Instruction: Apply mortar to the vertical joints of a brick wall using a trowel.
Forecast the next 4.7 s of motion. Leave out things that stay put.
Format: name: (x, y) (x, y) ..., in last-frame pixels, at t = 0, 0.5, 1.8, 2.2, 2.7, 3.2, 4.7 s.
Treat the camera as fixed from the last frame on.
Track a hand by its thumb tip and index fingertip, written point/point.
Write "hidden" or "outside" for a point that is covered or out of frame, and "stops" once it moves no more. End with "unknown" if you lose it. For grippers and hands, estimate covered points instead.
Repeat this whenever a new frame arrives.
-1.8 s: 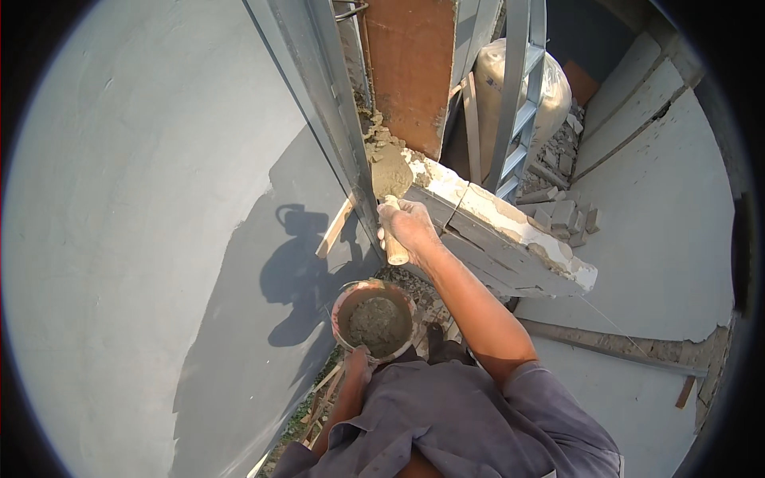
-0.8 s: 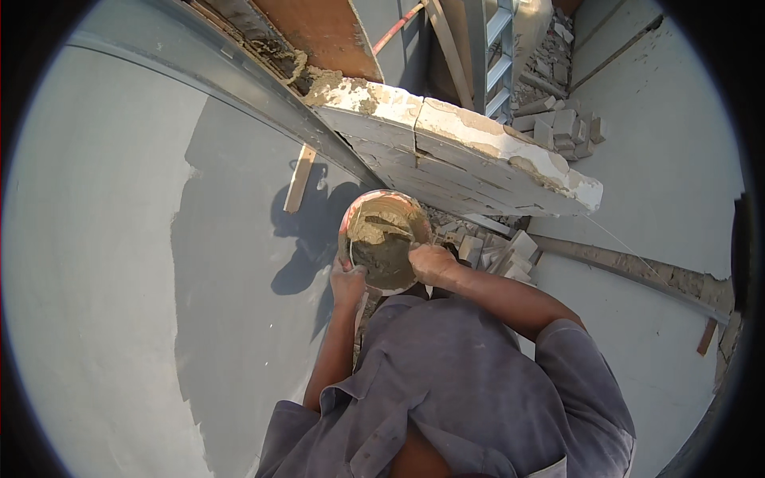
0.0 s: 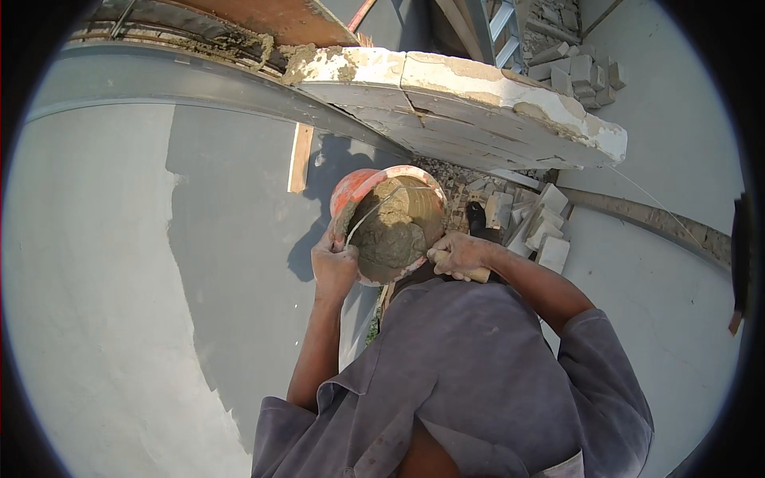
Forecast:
wooden-handled trowel: (409, 249) (402, 231) (360, 89) (325, 94) (407, 192) (426, 194) (301, 25)
worn, mortar-stained orange bucket: (390, 223) (392, 214) (384, 237) (398, 232) (395, 207) (394, 197) (392, 220)
left hand: (350, 247)/(349, 218) (355, 246)/(347, 220) (377, 273)/(370, 266) (384, 266)/(376, 257) (370, 240)/(358, 219) (357, 234)/(342, 197) (379, 257)/(369, 245)
right hand: (440, 271)/(440, 271) (440, 269)/(447, 268) (365, 127)/(374, 123) (313, 126)/(324, 127) (434, 224)/(439, 217) (470, 207)/(465, 201) (332, 74)/(324, 37)

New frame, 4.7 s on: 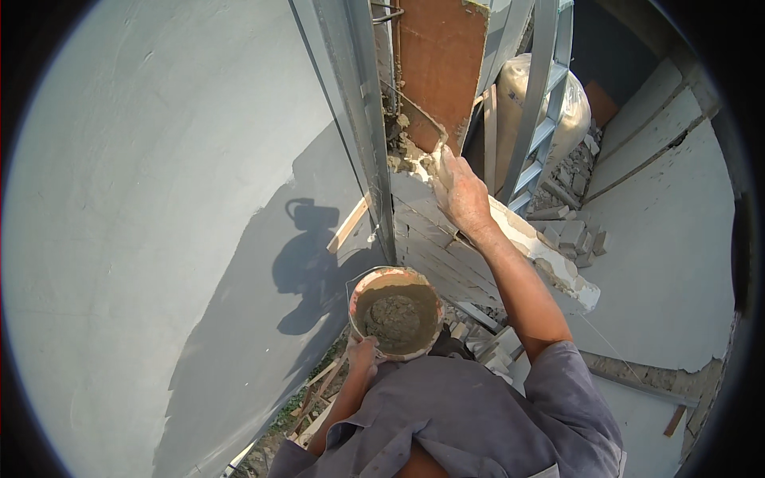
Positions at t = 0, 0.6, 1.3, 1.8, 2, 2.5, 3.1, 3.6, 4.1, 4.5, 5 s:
wooden-handled trowel: (438, 134) (398, 188) (425, 296) (446, 264) (420, 313) (435, 295) (426, 112) (410, 181) (405, 295) (417, 274) (435, 287)
worn, mortar-stained orange bucket: (396, 313) (374, 312) (398, 311) (411, 280) (420, 289) (404, 284) (397, 319) (382, 318) (403, 290) (400, 252) (420, 267)
left hand: (373, 340)/(365, 327) (351, 341)/(343, 328) (369, 331)/(362, 311) (370, 309)/(366, 272) (377, 316)/(375, 280) (379, 314)/(371, 301) (375, 346)/(367, 336) (364, 347)/(362, 345) (373, 315)/(367, 302) (364, 287)/(356, 258) (382, 306)/(372, 266)
right hand: (435, 184)/(446, 153) (383, 209)/(385, 213) (443, 335)/(440, 327) (460, 304)/(457, 299) (446, 336)/(437, 329) (469, 332)/(458, 324) (425, 170)/(436, 133) (400, 203)/(400, 209) (434, 328)/(434, 317) (460, 303)/(450, 288) (472, 297)/(461, 295)

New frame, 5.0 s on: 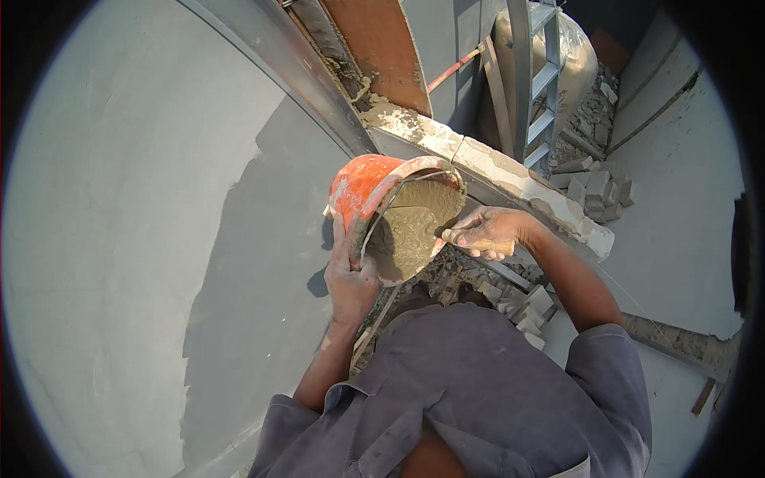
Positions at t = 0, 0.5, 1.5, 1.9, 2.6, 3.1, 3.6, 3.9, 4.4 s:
wooden-handled trowel: (421, 235) (413, 232) (438, 234) (417, 203) (423, 256) (416, 159) (409, 165) (402, 237) (417, 275)
worn, mortar-stained orange bucket: (397, 215) (400, 225) (397, 253) (395, 211) (407, 228) (385, 251) (378, 260) (392, 226) (401, 242)
left hand: (362, 257)/(347, 218) (377, 259)/(371, 246) (371, 283)/(365, 269) (366, 252)/(362, 234) (377, 267)/(366, 231) (369, 283)/(369, 282) (368, 295)/(360, 284) (371, 269)/(352, 240) (389, 278)/(374, 243)
right hand: (459, 243)/(452, 243) (450, 262)/(437, 256) (476, 260)/(463, 244) (451, 250)/(443, 231) (455, 265)/(447, 270) (435, 210)/(425, 189) (443, 217)/(434, 187) (438, 282)/(428, 257) (443, 304)/(437, 297)

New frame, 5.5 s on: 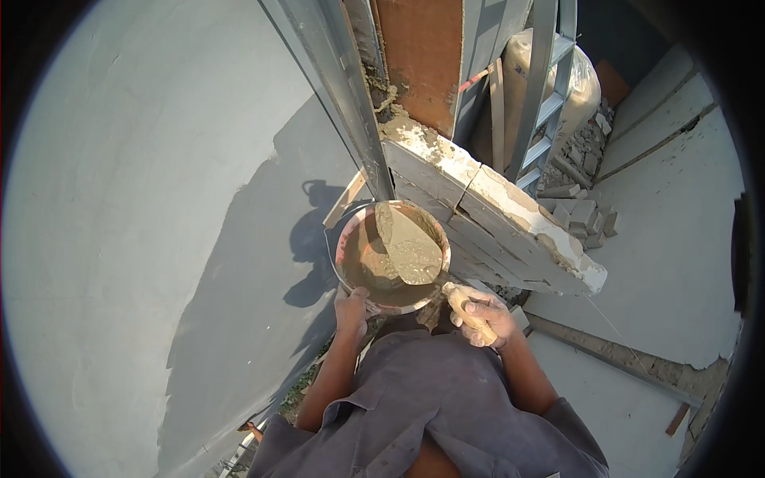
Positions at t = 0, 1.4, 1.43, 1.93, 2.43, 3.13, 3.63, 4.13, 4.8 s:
wooden-handled trowel: (424, 265) (432, 329) (437, 333) (429, 358) (423, 354) (356, 331) (400, 265) (405, 265) (436, 309)
worn, mortar-stained orange bucket: (392, 257) (307, 453) (307, 450) (289, 441) (257, 443) hidden hidden hidden hidden
bright orange-rimmed mortar bucket: hidden (352, 413) (352, 413) (352, 413) (340, 413) (377, 324) (410, 295) (403, 306) (408, 306)
left hand: (364, 291)/(357, 273) (294, 464)/(306, 460) (296, 461)/(306, 457) (299, 436)/(307, 430) (338, 410)/(343, 413) (321, 349)/(335, 350) (397, 335)/(384, 325) (390, 340)/(366, 332) (395, 343)/(373, 327)
right hand: (467, 305)/(446, 290) (444, 362)/(449, 344) (445, 364)/(451, 345) (438, 389)/(447, 369) (428, 390)/(437, 378) (356, 375)/(352, 360) (389, 322)/(390, 309) (427, 316)/(424, 300) (453, 323)/(458, 323)

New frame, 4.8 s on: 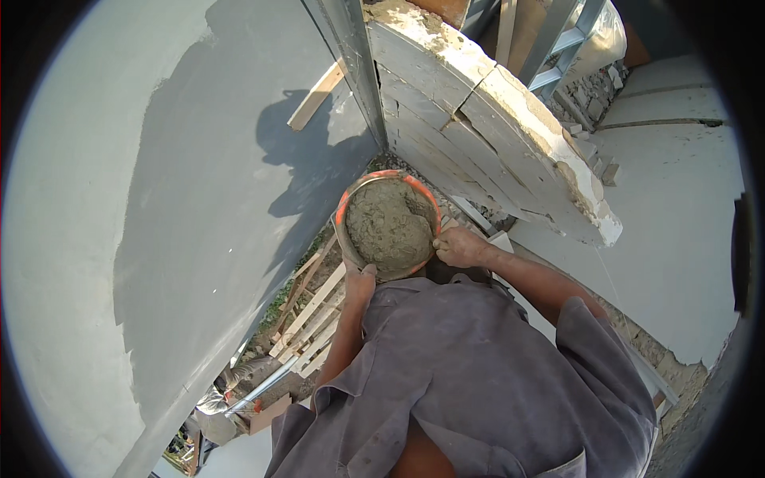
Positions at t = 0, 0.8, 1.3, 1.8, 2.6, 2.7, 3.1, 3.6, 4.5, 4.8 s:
wooden-handled trowel: (421, 229) (447, 191) outside (470, 174) (420, 235) (425, 232) (486, 98) outside (424, 57) (450, 185)
bright orange-rimmed mortar bucket: (388, 225) (390, 211) (391, 214) (398, 214) (396, 221) (398, 217) (394, 210) (392, 211) (397, 214) (399, 220)
left hand: (372, 267)/(348, 247) (373, 250)/(353, 235) (377, 250)/(351, 236) (380, 255)/(357, 235) (375, 261)/(350, 242) (376, 255)/(351, 235) (378, 245)/(349, 231) (376, 248)/(348, 235) (385, 250)/(355, 237) (390, 257)/(361, 241)
right hand: (439, 248)/(445, 248) (490, 238)/(504, 244) (416, 7)/outside (496, 209)/(497, 198) (454, 256)/(453, 251) (459, 257)/(462, 253) (546, 160)/(542, 165) (452, 37)/(464, 19) (426, 99)/(423, 99) (489, 207)/(486, 199)

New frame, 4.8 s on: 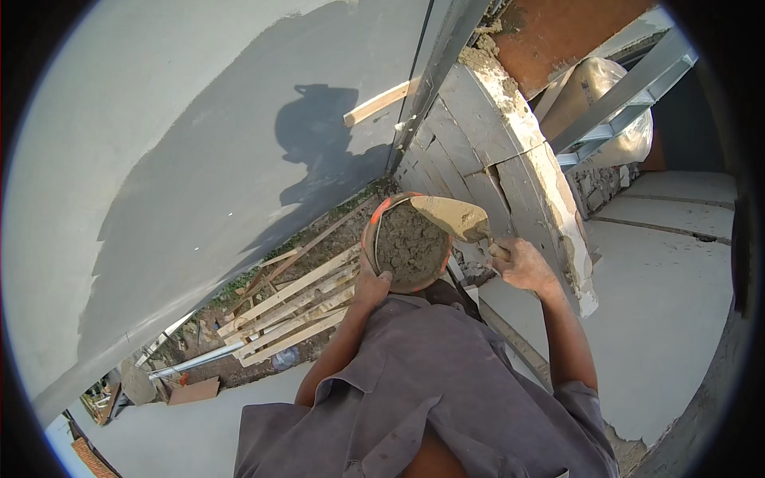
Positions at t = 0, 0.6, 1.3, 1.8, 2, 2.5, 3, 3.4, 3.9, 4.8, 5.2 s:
wooden-handled trowel: (470, 227) (420, 271) (420, 255) (567, 136) (544, 27) (522, 134) (474, 80) (474, 219) (428, 261) (458, 254) (550, 32)
bright orange-rimmed mortar bucket: (406, 243) (401, 255) (396, 234) (388, 226) (394, 226) (387, 226) (393, 231) (401, 236) (406, 259) (398, 228) (401, 228)
left hand: (386, 274)/(362, 250) (379, 293)/(354, 267) (368, 262)/(347, 244) (368, 257)/(349, 241) (373, 259)/(352, 242) (370, 260)/(346, 245) (374, 261)/(348, 245) (381, 270)/(351, 250) (382, 292)/(358, 260) (374, 256)/(352, 235) (379, 259)/(353, 239)
right hand: (497, 257)/(496, 249) (435, 287)/(441, 289) (440, 292)/(444, 291) (583, 181)/(585, 197) (548, 62)/(553, 61) (515, 143)/(508, 151) (458, 87)/(455, 94) (497, 250)/(496, 249) (447, 272)/(446, 268) (478, 295)/(484, 299) (554, 64)/(563, 64)

